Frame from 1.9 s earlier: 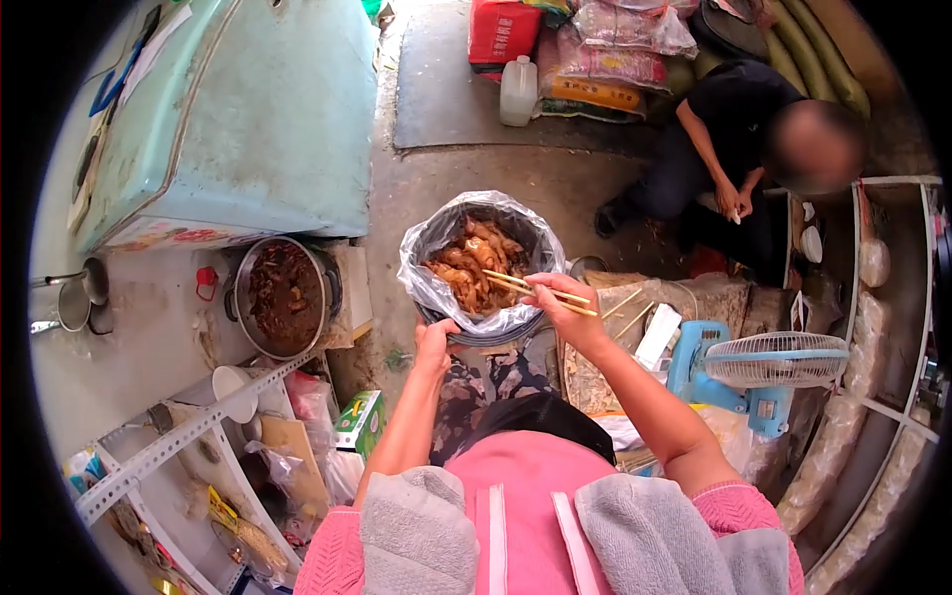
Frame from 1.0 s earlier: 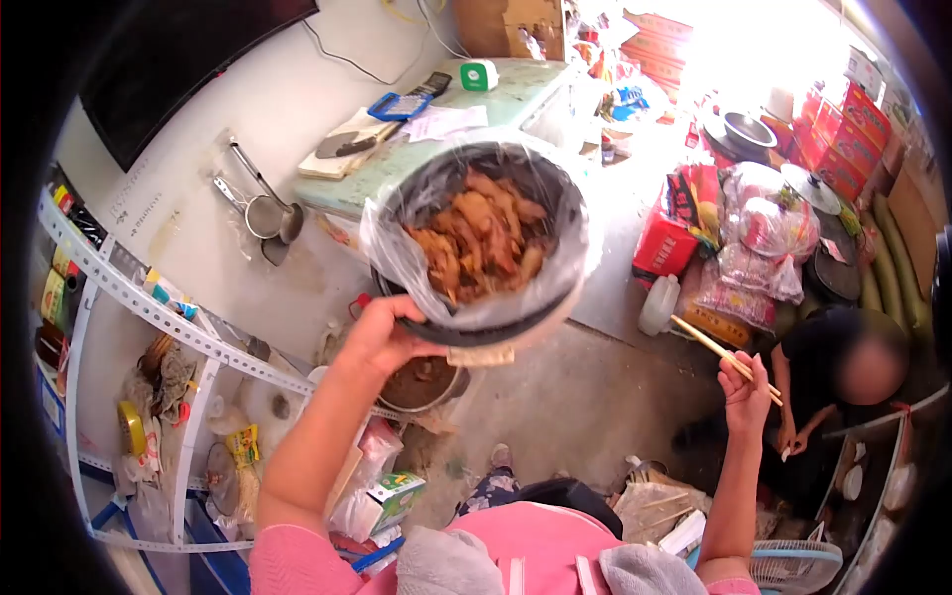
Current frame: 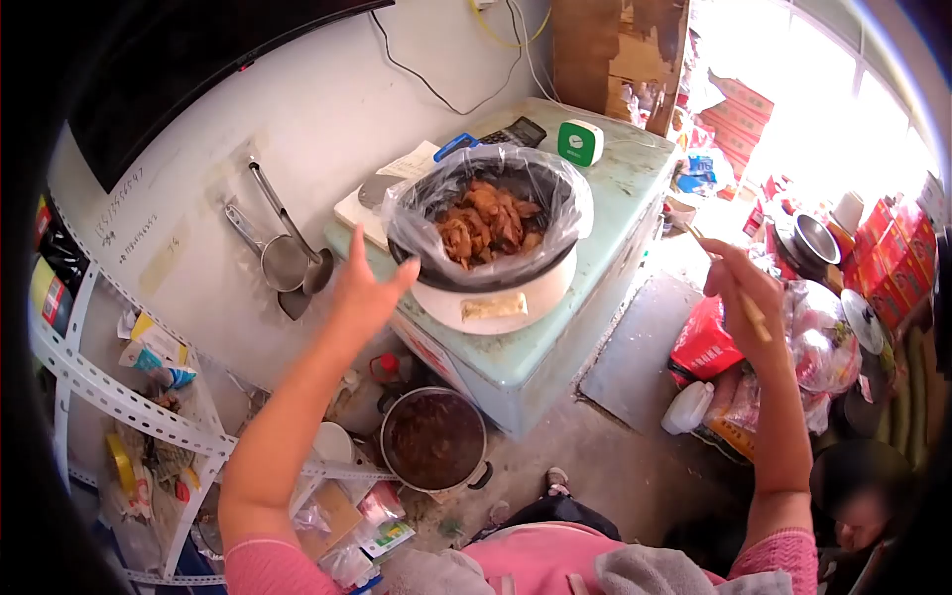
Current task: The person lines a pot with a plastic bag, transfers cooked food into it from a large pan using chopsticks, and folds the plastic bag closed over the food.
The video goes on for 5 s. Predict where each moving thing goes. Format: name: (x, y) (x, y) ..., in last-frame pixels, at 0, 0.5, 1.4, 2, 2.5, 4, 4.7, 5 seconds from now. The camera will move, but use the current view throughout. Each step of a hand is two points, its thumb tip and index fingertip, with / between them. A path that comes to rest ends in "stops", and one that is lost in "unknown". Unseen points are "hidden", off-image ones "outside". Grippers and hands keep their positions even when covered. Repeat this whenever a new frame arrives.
pair of wooden chopsticks: (726, 280) (622, 205) (668, 304) (683, 347) (481, 470) (452, 422) (422, 418) (409, 423)
left hand: (410, 270)/(391, 238) (412, 267)/(425, 260) (359, 221)/(354, 212) (420, 551)/(418, 541) outside stops
right hand: (713, 271)/(705, 252) (622, 236)/(610, 221) (579, 141)/(571, 145) (728, 353)/(704, 355) (482, 462)/(483, 463) (447, 421)/(448, 420) (418, 418)/(419, 417) (409, 425)/(405, 420)

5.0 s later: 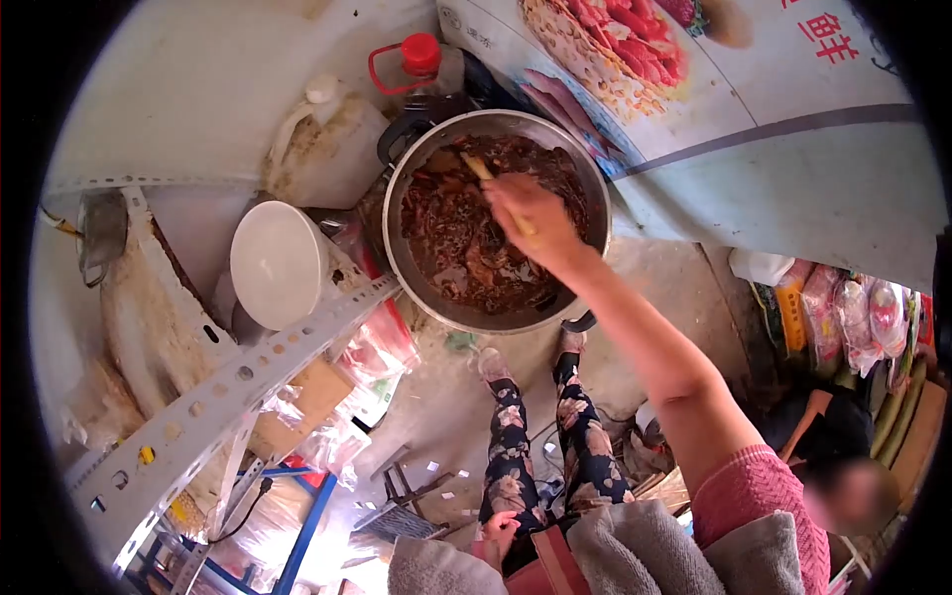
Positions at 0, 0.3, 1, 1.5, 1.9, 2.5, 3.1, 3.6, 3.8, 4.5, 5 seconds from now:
pair of wooden chopsticks: (498, 195) (476, 230) (551, 175) (550, 162) (557, 167) (728, 297) hidden hidden hidden hidden hidden
long piece of braised meat: hidden hidden hidden hidden (490, 149) (513, 177) hidden hidden hidden hidden hidden
left hand: (514, 523)/(513, 511) (514, 519)/(513, 513) (515, 518)/(510, 508) (515, 517)/(509, 504) (513, 517)/(507, 504) (487, 521)/(485, 507) (495, 537)/(493, 525) unknown
right hand: (496, 200)/(489, 188) (481, 247)/(474, 233) (543, 177)/(539, 168) (548, 151)/(541, 151) (582, 164)/(571, 161) (789, 309)/(755, 276) unknown

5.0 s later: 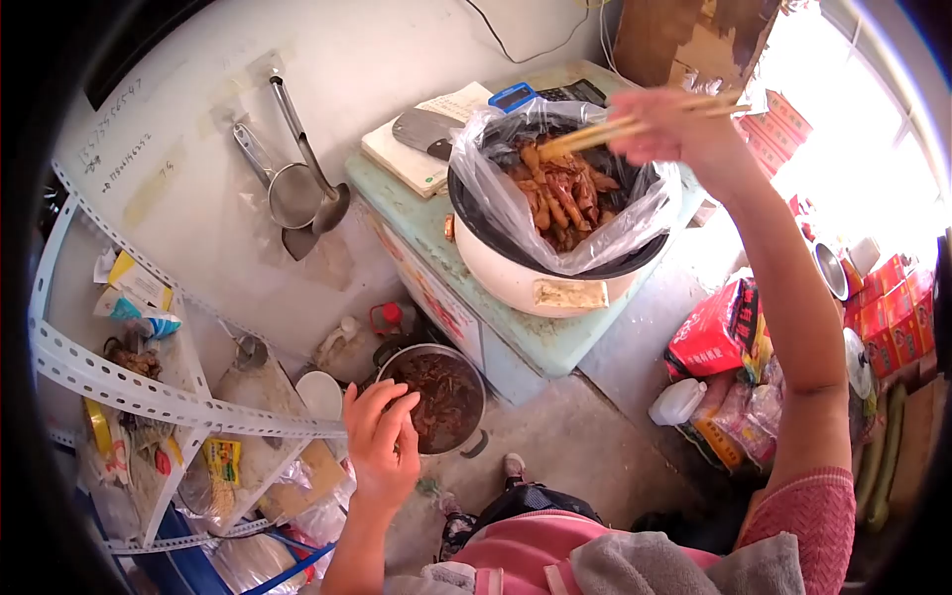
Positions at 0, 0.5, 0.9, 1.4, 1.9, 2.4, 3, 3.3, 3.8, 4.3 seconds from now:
clear plastic bag: (565, 184) (565, 184) (563, 184) (584, 192) (604, 199) (588, 196) (577, 198) (556, 183) stops
pair of wooden chopsticks: (643, 123) (744, 77) (670, 162) (649, 130) (708, 172) (691, 217) (661, 157) (737, 223) (562, 467) (401, 537)
left hand: (406, 417)/(417, 400) (428, 216)/(416, 197) (478, 115)/(464, 131) (570, 116)/(573, 114) (554, 214)/(563, 195) (549, 257)/(538, 229) (516, 176)/(526, 156) (408, 251)/(398, 208) (410, 533)/(405, 517) (358, 588)/(354, 576)
right hand: (646, 97)/(621, 96) (748, 43)/(719, 43) (625, 126)/(643, 150) (617, 125)/(599, 112) (685, 173)/(688, 164) (680, 226)/(674, 214) (644, 158)/(633, 146) (746, 237)/(725, 227) (549, 466)/(547, 460) (395, 537)/(390, 532)

